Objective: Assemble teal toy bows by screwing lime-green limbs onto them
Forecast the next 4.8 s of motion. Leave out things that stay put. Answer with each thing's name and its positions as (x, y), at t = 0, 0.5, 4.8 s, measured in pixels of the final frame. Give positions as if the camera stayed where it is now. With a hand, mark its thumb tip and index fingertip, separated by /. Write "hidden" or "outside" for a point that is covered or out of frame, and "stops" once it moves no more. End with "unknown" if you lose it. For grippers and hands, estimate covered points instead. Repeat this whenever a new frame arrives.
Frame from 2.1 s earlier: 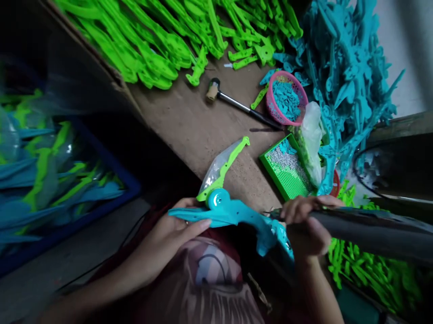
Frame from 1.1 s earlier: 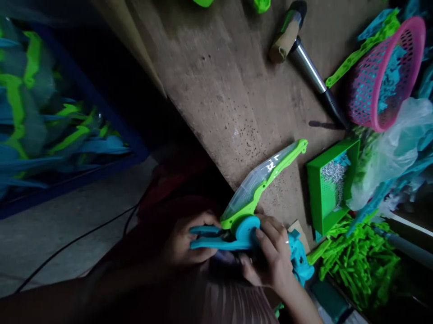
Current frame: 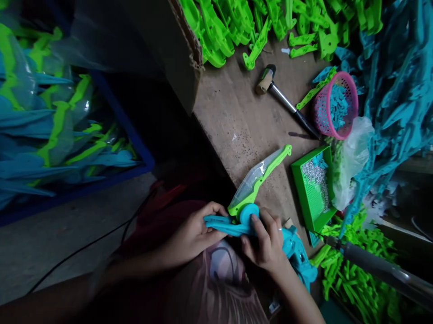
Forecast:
teal toy bow with lime-green limbs: (291, 245) (278, 243) hidden
grey electric screwdriver: (379, 267) hidden outside
left hand: (228, 234)/(227, 221) (235, 224)/(230, 220) unknown
right hand: (246, 235)/(252, 215) (268, 197)/(272, 179) (363, 299)/(372, 273)

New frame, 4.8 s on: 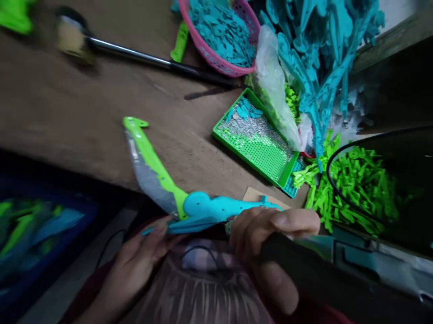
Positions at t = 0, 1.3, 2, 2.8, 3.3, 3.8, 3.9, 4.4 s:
teal toy bow with lime-green limbs: hidden (275, 224) (242, 202) (238, 202) (246, 211) (246, 211) (246, 211) (243, 224)
grey electric screwdriver: (345, 283) (406, 204) (332, 138) (329, 135) (323, 132) (318, 129) (319, 129) (317, 121)
right hand: (267, 267)/(282, 224) (355, 184)/(366, 180) (309, 129)/(312, 125) (307, 127)/(309, 125) (304, 127)/(302, 125) (300, 128)/(301, 123) (301, 128)/(302, 123) (296, 122)/(295, 121)

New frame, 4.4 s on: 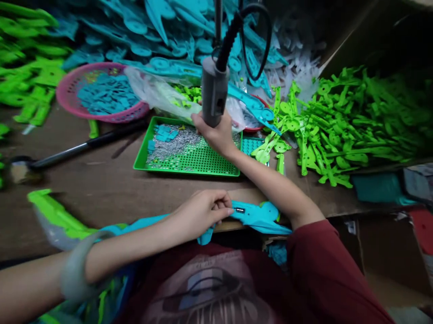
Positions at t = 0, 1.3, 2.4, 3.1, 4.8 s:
teal toy bow with lime-green limbs: (206, 232) (201, 212) (202, 214) (200, 216) (196, 213)
grey electric screwdriver: (214, 93) (189, 88) (219, 96) (245, 96) hidden
left hand: (232, 210)/(228, 213) (229, 226)/(243, 212) (230, 223)/(236, 211) (222, 223)/(234, 211) (212, 226)/(228, 208)
right hand: (186, 111)/(199, 108) (183, 112)/(193, 101) (186, 114)/(197, 108) (183, 104)/(196, 96) unknown

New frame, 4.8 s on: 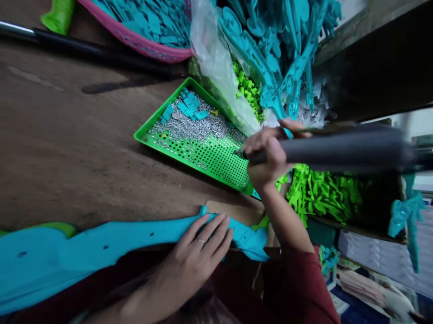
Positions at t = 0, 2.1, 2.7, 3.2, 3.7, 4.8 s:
teal toy bow with lime-green limbs: (193, 226) (189, 240) (177, 266) (158, 273) (179, 263) (162, 271)
grey electric screwdriver: hidden (341, 205) (276, 129) stops
left hand: (216, 250)/(232, 231) (203, 290)/(214, 285) (237, 272)/(237, 269) (213, 283)/(205, 272) (226, 282)/(211, 271) (241, 294)/(227, 265)

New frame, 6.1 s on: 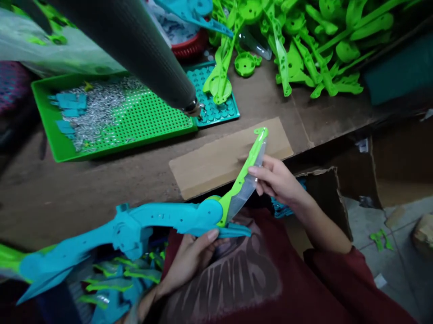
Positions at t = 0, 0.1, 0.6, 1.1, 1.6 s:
teal toy bow with lime-green limbs: (129, 229) (125, 231) (134, 220) (103, 214) (144, 200)
left hand: (219, 228)/(221, 224) (213, 229)/(217, 223) (226, 224)/(230, 213) (230, 213)/(238, 212) (227, 196)/(248, 201)
right hand: (245, 168)/(246, 171) (243, 171)/(246, 175) (251, 178)/(253, 179) (266, 83)/(279, 60) unknown

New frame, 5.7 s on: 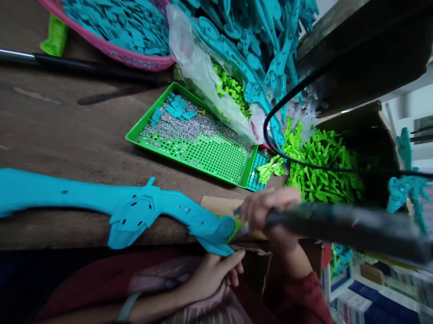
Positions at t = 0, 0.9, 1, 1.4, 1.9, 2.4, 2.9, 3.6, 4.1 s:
grey electric screwdriver: (338, 225) (297, 129) (301, 134) (372, 236) (298, 134) (347, 162) (313, 144) (299, 134) (388, 245)
right hand: (266, 206)/(261, 197) (266, 124)/(269, 123) (277, 126)/(279, 124) (311, 205)/(324, 193) (270, 128)/(272, 125) (299, 152)/(300, 143) (286, 137)/(286, 130) (272, 130)/(273, 131) (324, 207)/(327, 193)

